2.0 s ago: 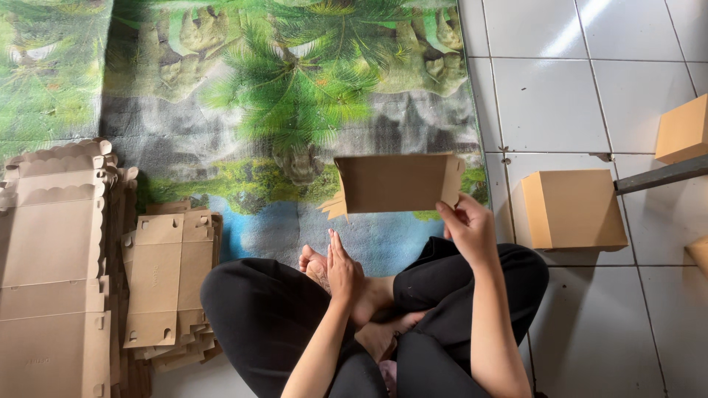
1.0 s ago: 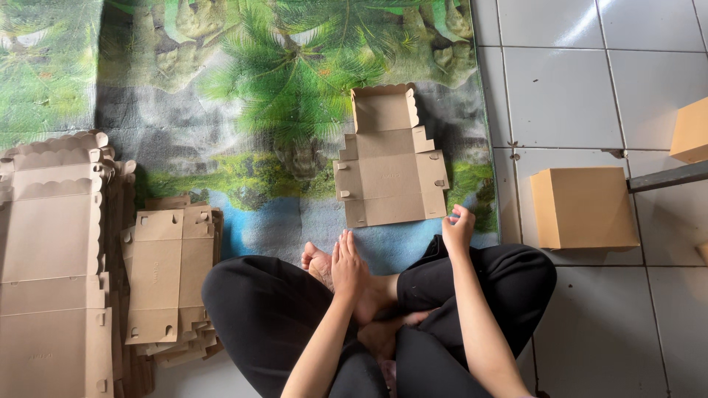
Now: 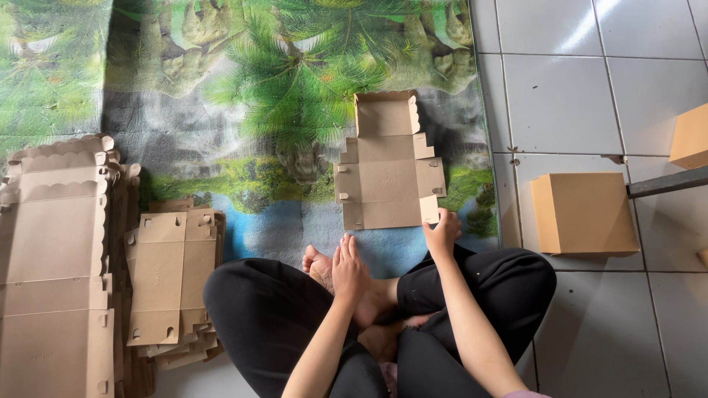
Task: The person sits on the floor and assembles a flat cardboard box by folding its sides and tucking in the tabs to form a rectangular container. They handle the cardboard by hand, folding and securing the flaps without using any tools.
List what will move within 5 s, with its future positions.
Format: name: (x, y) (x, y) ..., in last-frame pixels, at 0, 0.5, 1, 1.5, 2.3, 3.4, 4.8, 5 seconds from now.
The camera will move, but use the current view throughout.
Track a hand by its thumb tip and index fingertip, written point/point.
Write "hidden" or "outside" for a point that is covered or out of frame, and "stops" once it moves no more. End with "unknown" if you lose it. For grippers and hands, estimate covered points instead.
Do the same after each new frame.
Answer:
brown cardboard box blank with scalloped lid: (388, 168) (388, 168) (386, 169) (374, 176) (371, 178) (371, 178) (371, 172) (371, 172)
left hand: (361, 265)/(352, 238) (361, 267)/(353, 238) (360, 266)/(353, 238) (364, 268)/(373, 243) (368, 265)/(378, 241) (369, 268)/(381, 243) (365, 265)/(373, 238) (365, 265)/(373, 239)
right hand: (426, 225)/(439, 211) (418, 237)/(413, 206) (420, 241)/(407, 211) (406, 260)/(379, 235) (397, 261)/(382, 234) (393, 252)/(382, 229) (387, 249)/(379, 232) (384, 253)/(377, 236)

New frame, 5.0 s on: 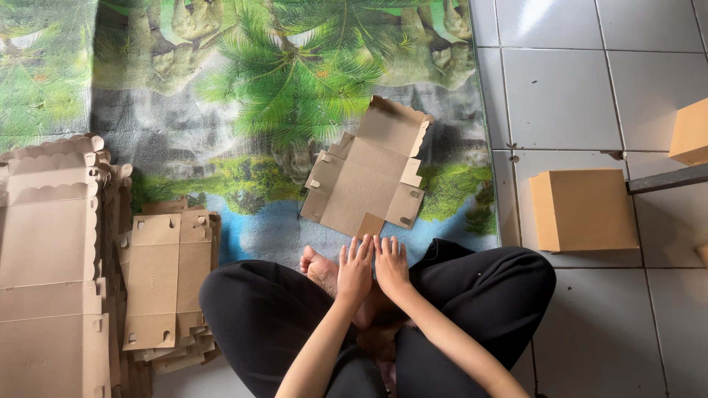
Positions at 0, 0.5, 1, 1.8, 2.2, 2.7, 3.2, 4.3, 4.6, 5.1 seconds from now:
brown cardboard box blank with scalloped lid: (370, 174) (369, 173) (370, 175) (366, 172) (365, 171) (365, 170) (368, 180) (391, 175) stops
left hand: (363, 268)/(372, 241) (363, 267)/(371, 242) (361, 268)/(370, 243) (361, 268)/(370, 241) (361, 264)/(370, 240) (359, 265)/(368, 240) (357, 263)/(361, 244) (355, 263)/(344, 237) (357, 264)/(347, 236) (370, 270)/(376, 242)
right hand: (383, 256)/(375, 239) (382, 263)/(375, 247) (385, 262)/(374, 248) (390, 255)/(378, 229) (383, 233)/(379, 211) (382, 251)/(373, 232) (375, 264)/(365, 249) (414, 250)/(405, 225) (414, 250)/(405, 225) (410, 250)/(398, 228)

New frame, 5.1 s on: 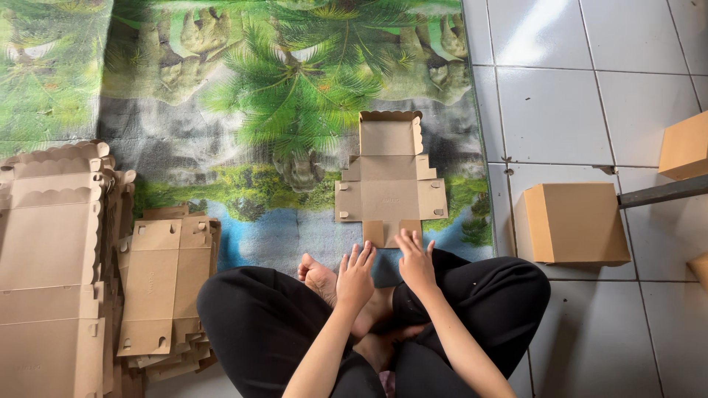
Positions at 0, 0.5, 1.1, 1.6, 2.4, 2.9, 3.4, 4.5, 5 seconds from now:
brown cardboard box blank with scalloped lid: (391, 184) (390, 182) (396, 179) (394, 179) (394, 179) (390, 184) (386, 193) (376, 193) (373, 192)
left hand: (367, 279)/(374, 250) (364, 272)/(372, 253) (364, 267)/(370, 248) (360, 267)/(362, 242) (362, 273)/(362, 243) (357, 266)/(357, 244) (360, 270)/(361, 248) (367, 275)/(377, 250) (368, 274)/(381, 253)
right hand: (407, 258)/(395, 237) (389, 265)/(365, 241) (375, 248)/(361, 224) (386, 260)/(361, 233) (382, 246)/(364, 219) (388, 272)/(361, 244) (405, 268)/(383, 252) (396, 271)/(386, 239) (393, 264)/(382, 240)

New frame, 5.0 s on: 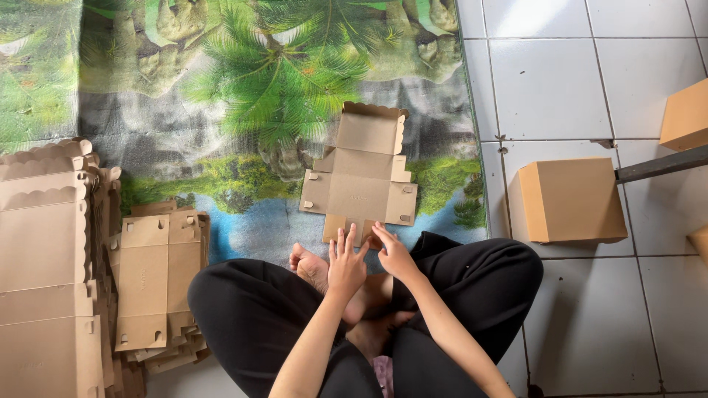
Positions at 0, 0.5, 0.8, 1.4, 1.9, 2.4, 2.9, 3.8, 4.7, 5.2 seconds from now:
right hand: (384, 250)/(372, 227) (402, 238)/(406, 222) (401, 238)/(403, 225) (396, 237)/(403, 222) (383, 248)/(375, 214) (385, 232)/(378, 202) (389, 215)/(382, 185) (374, 237)/(377, 209) (387, 226)/(381, 200) (387, 206)/(383, 182)

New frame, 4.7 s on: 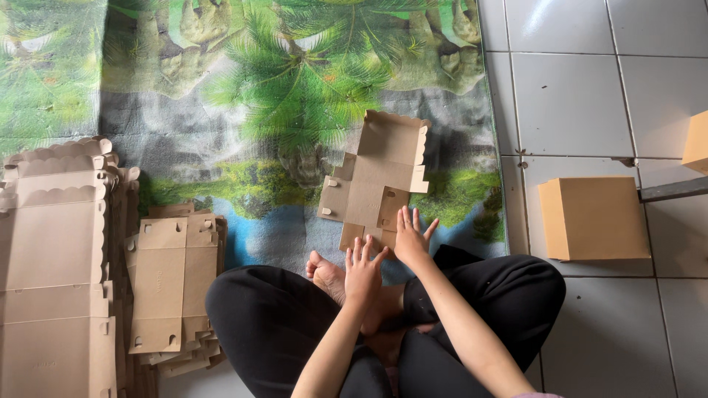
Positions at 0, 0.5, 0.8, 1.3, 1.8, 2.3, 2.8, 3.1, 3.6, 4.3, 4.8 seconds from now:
brown cardboard box blank with scalloped lid: (379, 186) (378, 187) (377, 186) (382, 191) (388, 198) stops
left hand: (374, 267)/(387, 251) (374, 269)/(387, 251) (375, 268)/(387, 251) (366, 265)/(363, 239) (353, 259)/(345, 236) (362, 258)/(362, 243) (359, 254)/(351, 239) (353, 252)/(331, 237) (357, 253)/(347, 234) (374, 276)/(377, 244) (374, 275)/(376, 247)
right hand: (406, 239)/(400, 212) (406, 218)/(402, 193) (400, 220)/(399, 196) (393, 256)/(385, 232) (398, 270)/(387, 239) (393, 244)/(406, 226) (386, 258)/(407, 226) (386, 257)/(407, 226) (386, 257)/(407, 226) (388, 260)/(394, 222) (393, 256)/(368, 232)

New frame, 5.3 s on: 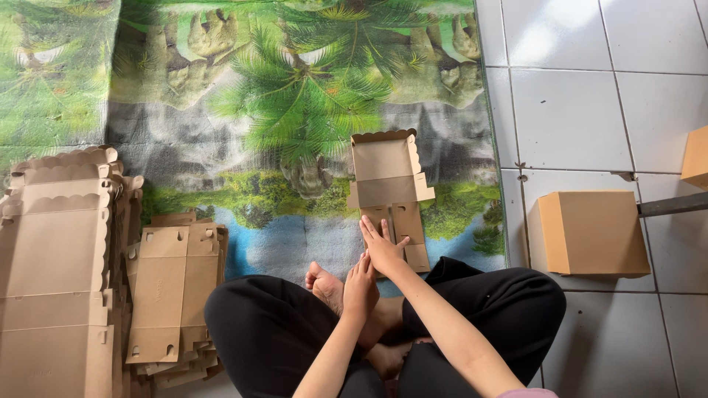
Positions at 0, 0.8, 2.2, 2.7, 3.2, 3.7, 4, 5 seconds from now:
left hand: (368, 284)/(373, 257) (369, 285)/(374, 263) (369, 284)/(375, 256) (368, 275)/(374, 257) (369, 278)/(375, 263) (365, 280)/(368, 272) (368, 280)/(367, 256) (394, 284)/(394, 257)
right hand: (372, 252)/(360, 224) (369, 252)/(361, 215) (379, 236)/(360, 206) (377, 258)/(365, 232) (395, 283)/(373, 249) (425, 252)/(416, 248) (432, 258)/(425, 238) (428, 245)/(426, 227)

